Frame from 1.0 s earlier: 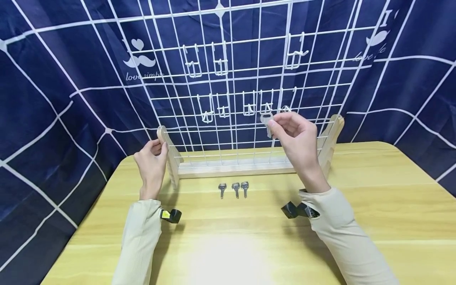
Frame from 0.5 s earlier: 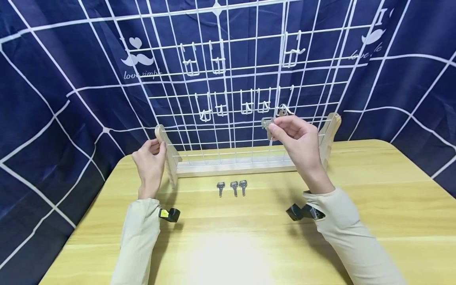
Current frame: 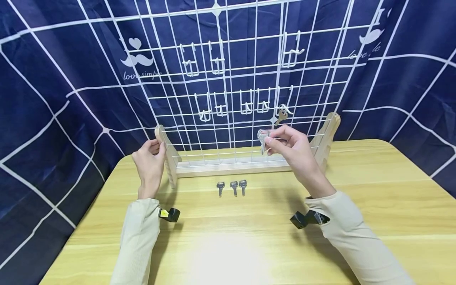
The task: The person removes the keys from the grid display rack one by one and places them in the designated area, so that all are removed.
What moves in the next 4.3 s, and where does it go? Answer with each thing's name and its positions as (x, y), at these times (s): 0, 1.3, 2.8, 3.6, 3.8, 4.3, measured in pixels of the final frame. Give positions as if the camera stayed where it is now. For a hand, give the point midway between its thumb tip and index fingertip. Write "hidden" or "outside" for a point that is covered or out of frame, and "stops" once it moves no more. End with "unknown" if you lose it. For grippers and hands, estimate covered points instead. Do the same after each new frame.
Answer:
silver metal key: (263, 139) (259, 170) (252, 186) stops
right hand: (275, 140) (267, 169) (257, 183) stops

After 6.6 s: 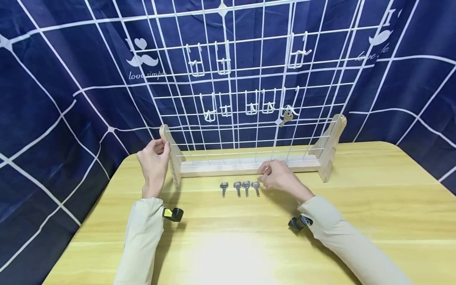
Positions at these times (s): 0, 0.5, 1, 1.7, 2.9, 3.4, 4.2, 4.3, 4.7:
silver metal key: (287, 117) (287, 117) (285, 116) (293, 119) (294, 109) (299, 111) (301, 126) (300, 127) (297, 130)
right hand: (266, 178) (288, 139) (296, 118) (306, 115) (307, 104) (313, 106) (315, 120) (314, 121) (315, 124)

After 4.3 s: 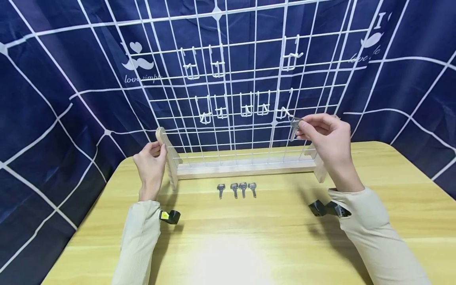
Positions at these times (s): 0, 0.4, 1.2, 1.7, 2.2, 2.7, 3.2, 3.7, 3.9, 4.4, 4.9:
silver metal key: (294, 128) (292, 131) (288, 140) (281, 153) (280, 155) (275, 158) (273, 167) (269, 181) (267, 186) (264, 187) (262, 188)
right hand: (308, 122) (308, 125) (303, 136) (292, 148) (291, 150) (288, 154) (284, 163) (277, 177) (275, 179) (270, 181) (269, 181)

